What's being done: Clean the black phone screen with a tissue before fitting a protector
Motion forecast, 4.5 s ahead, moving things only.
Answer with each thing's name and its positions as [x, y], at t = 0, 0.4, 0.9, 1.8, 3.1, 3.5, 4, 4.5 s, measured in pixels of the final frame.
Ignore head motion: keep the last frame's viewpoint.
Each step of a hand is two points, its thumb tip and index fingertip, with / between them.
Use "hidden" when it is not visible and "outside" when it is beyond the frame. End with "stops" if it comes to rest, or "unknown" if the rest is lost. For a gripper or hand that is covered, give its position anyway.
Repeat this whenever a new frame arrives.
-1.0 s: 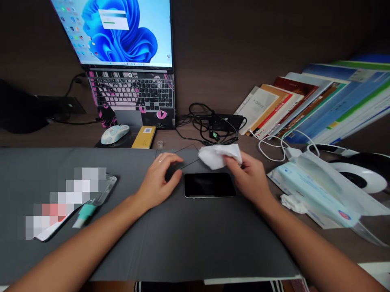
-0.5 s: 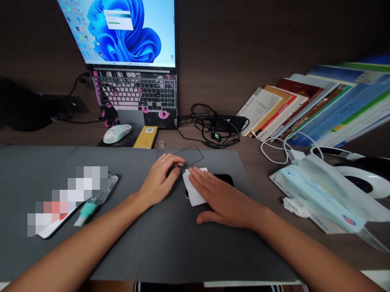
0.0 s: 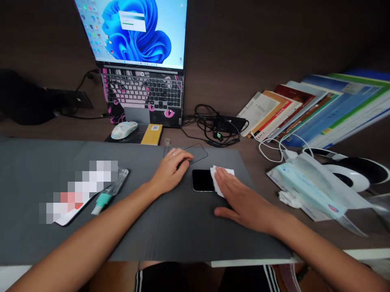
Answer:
white folded tissue: [220, 179] [191, 185] [228, 190] [200, 174] [222, 155] [224, 158] stops
clear glass screen protector: [193, 155] [193, 155] [193, 155] [193, 155] [196, 157] [207, 150] [220, 171] [218, 175]
left hand: [188, 160]/[193, 160] [187, 160]/[191, 161] [191, 164]/[194, 165] [183, 158]/[189, 155] [187, 165]/[184, 151] [196, 163]/[193, 150] [209, 195]/[198, 148] [201, 199]/[199, 163]
right hand: [214, 211]/[211, 174] [182, 227]/[186, 178] [225, 221]/[221, 183] [189, 211]/[194, 168] [228, 161]/[220, 152] [227, 174]/[220, 153] [225, 198]/[215, 166] [231, 193]/[220, 172]

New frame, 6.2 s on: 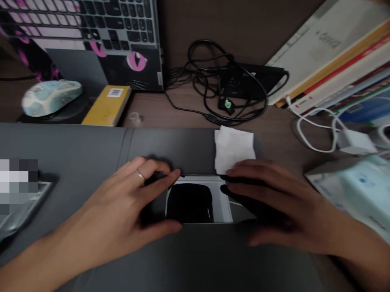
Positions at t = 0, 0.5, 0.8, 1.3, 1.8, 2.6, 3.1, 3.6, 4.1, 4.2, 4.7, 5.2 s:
white folded tissue: [235, 149] [235, 149] [235, 149] [235, 149] [235, 149] [235, 149] [235, 149] [235, 149] [231, 151] [231, 150] [245, 206] [181, 208]
clear glass screen protector: [213, 199] [223, 205] [223, 207] [218, 207] [213, 208] [190, 223] [198, 224] [217, 225] stops
left hand: [176, 221]/[187, 172] [172, 214]/[184, 174] [172, 214]/[183, 174] [177, 217]/[183, 174] [180, 215]/[182, 172] [182, 222]/[182, 181] [181, 221]/[182, 177] [180, 217]/[183, 177] [180, 222]/[183, 178] [180, 225]/[183, 177] [180, 226]/[183, 178] [177, 220]/[178, 184]
right hand: [249, 236]/[230, 188] [261, 249]/[251, 192] [264, 256]/[252, 196] [262, 259]/[252, 201] [266, 249]/[248, 198] outside/[176, 205] [209, 284]/[193, 204] outside/[250, 214] [234, 159]/[229, 149] [235, 153]/[231, 151] [258, 233]/[239, 200] [163, 262]/[169, 205]

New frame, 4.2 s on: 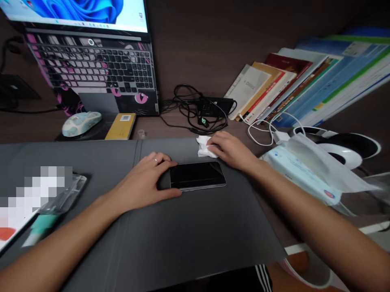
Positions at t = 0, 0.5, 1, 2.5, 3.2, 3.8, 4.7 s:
white folded tissue: [206, 146] [214, 172] [179, 176] [176, 171] [188, 183] [186, 180] [180, 190]
left hand: [180, 190]/[179, 164] [180, 191]/[178, 165] [177, 189]/[175, 170] [177, 190]/[173, 169] stops
right hand: [208, 147]/[206, 147] [221, 182]/[212, 171] [172, 205]/[172, 179] [167, 216]/[169, 174] [182, 227]/[178, 184] [177, 224]/[177, 182] [170, 247]/[172, 190]

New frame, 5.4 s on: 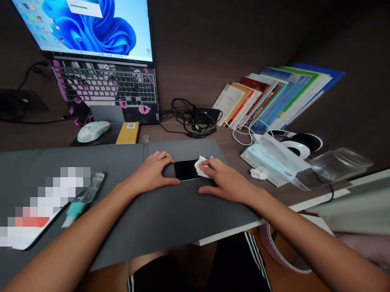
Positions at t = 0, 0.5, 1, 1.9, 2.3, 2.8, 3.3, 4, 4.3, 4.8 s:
white folded tissue: [203, 166] [178, 168] [208, 180] [182, 168] [209, 170] [206, 164] [203, 166] [210, 171] [202, 165] [185, 175]
right hand: [199, 192]/[196, 169] [171, 206]/[174, 172] [204, 205]/[201, 179] [180, 199]/[177, 169] [208, 187]/[203, 170] [203, 179]/[200, 163] [200, 181]/[198, 166] [207, 183]/[203, 169] [197, 182]/[196, 165] [184, 198]/[182, 173]

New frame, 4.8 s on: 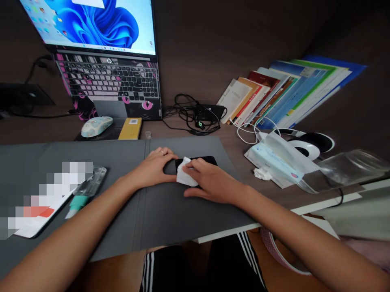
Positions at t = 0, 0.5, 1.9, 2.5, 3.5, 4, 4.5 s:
white folded tissue: [185, 172] [181, 166] [188, 162] [201, 161] [193, 167] [202, 170] [203, 171]
left hand: [179, 177]/[179, 160] [180, 177]/[179, 160] [181, 178]/[181, 160] [181, 177]/[180, 160] [190, 185]/[200, 163] [206, 193]/[214, 171] [204, 193]/[215, 173]
right hand: [183, 194]/[183, 169] [176, 198]/[178, 168] [185, 186]/[183, 163] [196, 181]/[192, 163] [205, 149]/[197, 148] [210, 136]/[207, 142] [210, 137]/[205, 141]

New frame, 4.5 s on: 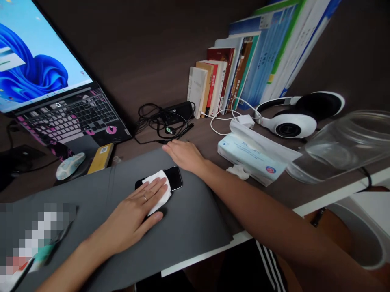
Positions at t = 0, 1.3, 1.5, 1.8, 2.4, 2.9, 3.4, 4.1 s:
white folded tissue: [158, 189] [168, 176] [162, 184] [148, 190] [151, 193] [169, 184] [154, 193] hidden
left hand: [162, 214]/[171, 188] [175, 199]/[180, 174] [167, 207]/[174, 181] [153, 213]/[161, 187] [157, 217]/[163, 188] [179, 212]/[183, 181] [165, 219]/[168, 187] [118, 176]/[118, 181]

